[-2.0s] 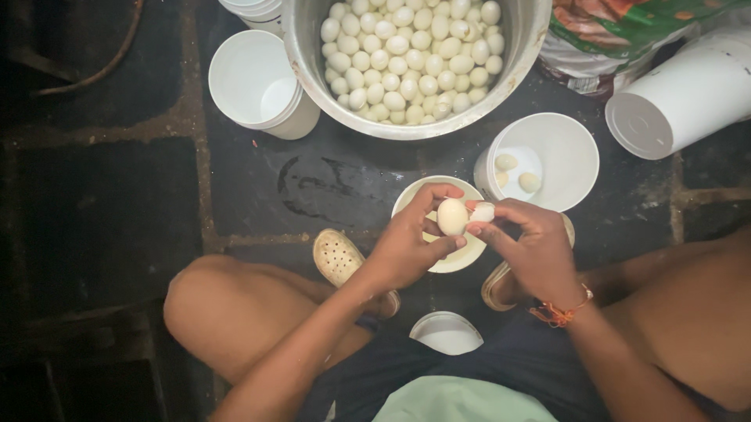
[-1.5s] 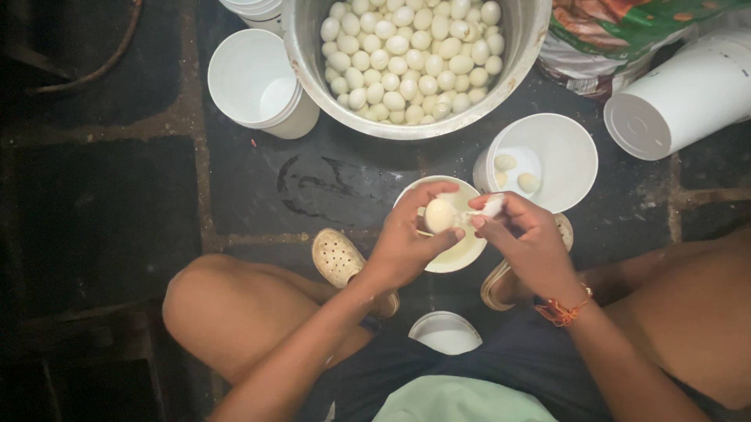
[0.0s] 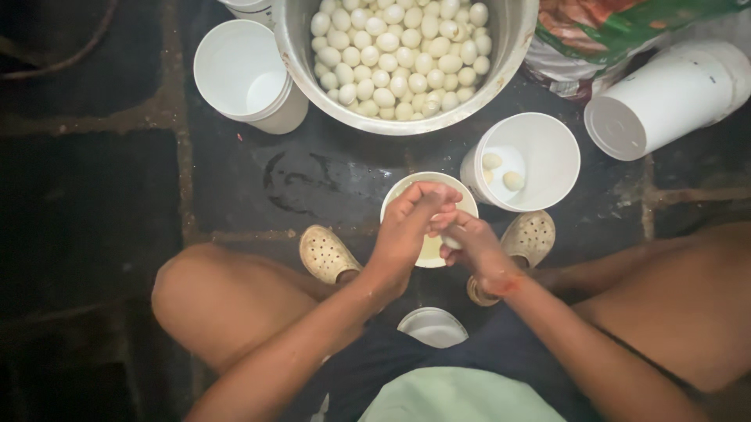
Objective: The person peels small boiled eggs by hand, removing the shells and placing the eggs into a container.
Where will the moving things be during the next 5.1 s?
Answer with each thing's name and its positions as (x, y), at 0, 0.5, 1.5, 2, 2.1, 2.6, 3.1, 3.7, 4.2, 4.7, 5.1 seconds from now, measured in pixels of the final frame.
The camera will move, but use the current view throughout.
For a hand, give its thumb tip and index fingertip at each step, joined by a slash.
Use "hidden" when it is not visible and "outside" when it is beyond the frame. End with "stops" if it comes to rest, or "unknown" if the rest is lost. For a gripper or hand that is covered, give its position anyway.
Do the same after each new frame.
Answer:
small boiled egg: (452, 240) hidden hidden (535, 182) (510, 161) stops
left hand: (436, 193)/(450, 196) (413, 179)/(422, 173) (450, 182)/(449, 169) (441, 199)/(440, 177) (442, 200)/(442, 177) (450, 199)/(453, 185) (449, 211)/(449, 191) (440, 247)/(448, 196) (456, 233)/(454, 192) (457, 235)/(452, 188) (448, 227)/(451, 188)
right hand: (443, 227)/(436, 228) (413, 247)/(421, 239) (428, 223)/(420, 216) (533, 173)/(513, 174) (493, 181)/(485, 182) (453, 215)/(469, 206) (456, 241)/(452, 220) (450, 227)/(450, 196) (450, 227)/(451, 198) (455, 219)/(453, 194) (458, 214)/(453, 193)

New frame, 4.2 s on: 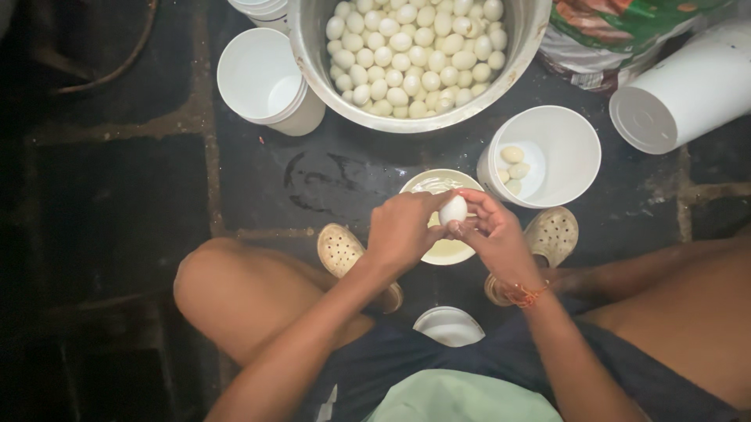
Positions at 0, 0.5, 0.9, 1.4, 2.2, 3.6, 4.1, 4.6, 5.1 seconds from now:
small boiled egg: (453, 210) (451, 206) (449, 204) (455, 203) (460, 206) (437, 206) (453, 198) (432, 194) (410, 194)
left hand: (456, 231)/(455, 190) (458, 233)/(453, 185) (449, 224)/(452, 185) (457, 224)/(456, 187) (458, 226)/(464, 189) (454, 221)/(456, 192) (455, 218)/(459, 173) (449, 193)/(445, 182) (426, 186)/(430, 178)
right hand: (452, 225)/(454, 195) (457, 217)/(457, 191) (460, 211)/(456, 190) (463, 211)/(456, 190) (458, 213)/(461, 193) (467, 210)/(464, 196) (468, 206)/(465, 192) (472, 207)/(471, 195) (472, 204)/(463, 195)

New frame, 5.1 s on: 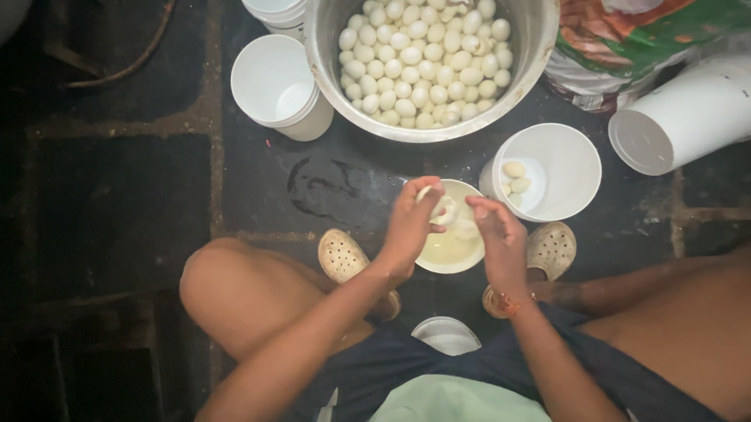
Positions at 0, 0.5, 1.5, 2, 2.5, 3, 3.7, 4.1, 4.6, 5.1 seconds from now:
small boiled egg: (427, 197) (443, 208) (468, 224) (531, 165) stops
small boiled egg: hidden hidden hidden hidden hidden hidden (477, 199) (474, 221) stops
left hand: (436, 192)/(439, 185) (450, 183)/(441, 157) (429, 172)/(426, 154) (434, 177)/(433, 161) (428, 172)/(425, 154) (424, 178)/(423, 157) (429, 182)/(428, 163) (441, 242)/(454, 198) (467, 238)/(475, 205) (470, 239)/(471, 202)
right hand: (480, 211)/(471, 202) (437, 244)/(440, 230) (480, 195)/(465, 194) (500, 189)/(490, 188) (462, 196)/(463, 186) (454, 222)/(452, 205) (464, 206)/(473, 179) (472, 232)/(477, 206) stops

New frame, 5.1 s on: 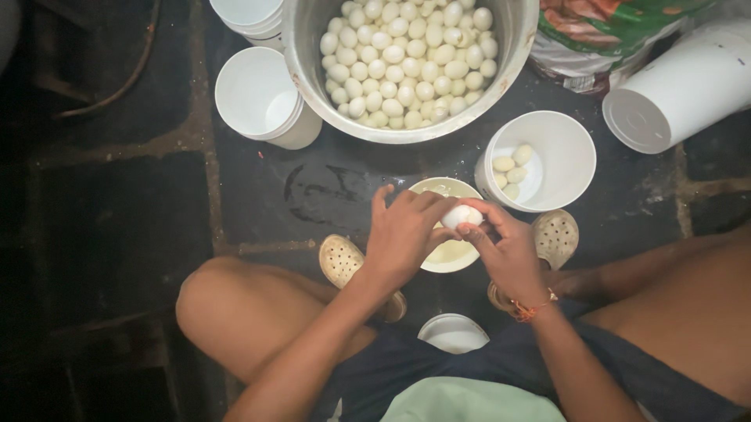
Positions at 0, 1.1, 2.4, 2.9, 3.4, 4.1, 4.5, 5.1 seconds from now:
small boiled egg: (462, 218) (449, 214) (441, 218) (430, 202) (445, 210) (426, 211) (509, 205) (531, 179)
left hand: (458, 237)/(456, 200) (438, 231)/(436, 203) (443, 242)/(438, 204) (438, 224)/(439, 188) (452, 229)/(449, 192) (445, 216)/(440, 201) (457, 212)/(455, 197) (435, 205)/(443, 187)
right hand: (459, 228)/(461, 204) (447, 236)/(458, 198) (461, 225)/(461, 207) (467, 218)/(469, 207) (453, 227)/(454, 201) (461, 219)/(446, 216) (534, 203)/(503, 199) (420, 248)/(423, 234)

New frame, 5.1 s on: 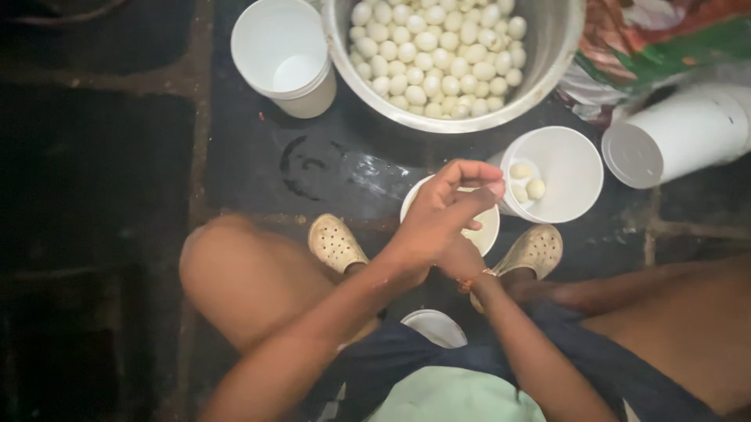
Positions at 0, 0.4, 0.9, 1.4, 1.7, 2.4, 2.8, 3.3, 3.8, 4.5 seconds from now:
small boiled egg: hidden hidden hidden (505, 186) (493, 218) stops
left hand: (498, 193)/(499, 178) (483, 190)/(489, 175) (479, 188)/(492, 175) (488, 203)/(488, 178) (487, 241)/(499, 193) (499, 247)/(497, 197) (497, 239)/(499, 199) (486, 237)/(479, 203) (494, 240)/(486, 195) (490, 240)/(487, 191)
right hand: (427, 239)/(429, 226) (438, 232)/(439, 224) (490, 196)/(490, 191) (498, 186)/(503, 172) (522, 206)/(496, 202) (507, 217)/(491, 212) (497, 221)/(489, 209) (481, 231)/(485, 206) (484, 228)/(490, 208) (486, 226)/(489, 205)

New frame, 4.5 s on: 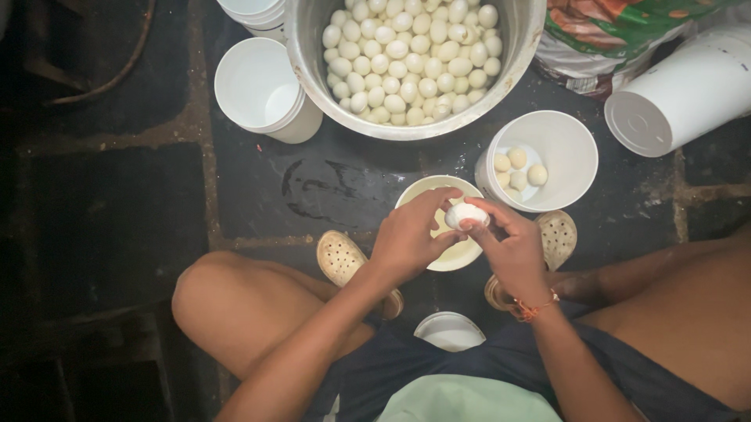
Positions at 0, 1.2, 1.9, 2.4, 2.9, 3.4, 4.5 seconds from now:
small boiled egg: (466, 217) (458, 216) (431, 186) hidden hidden hidden hidden
left hand: (466, 239)/(458, 190) (459, 240)/(453, 195) (441, 195)/(443, 191) (454, 222)/(445, 180) (435, 208)/(428, 176) (448, 214)/(445, 181) (450, 218)/(445, 184)
right hand: (464, 225)/(468, 202) (465, 228)/(464, 202) (470, 216)/(474, 198) (449, 221)/(443, 215) (433, 239)/(436, 222) (467, 195)/(454, 186) (451, 207)/(440, 196)

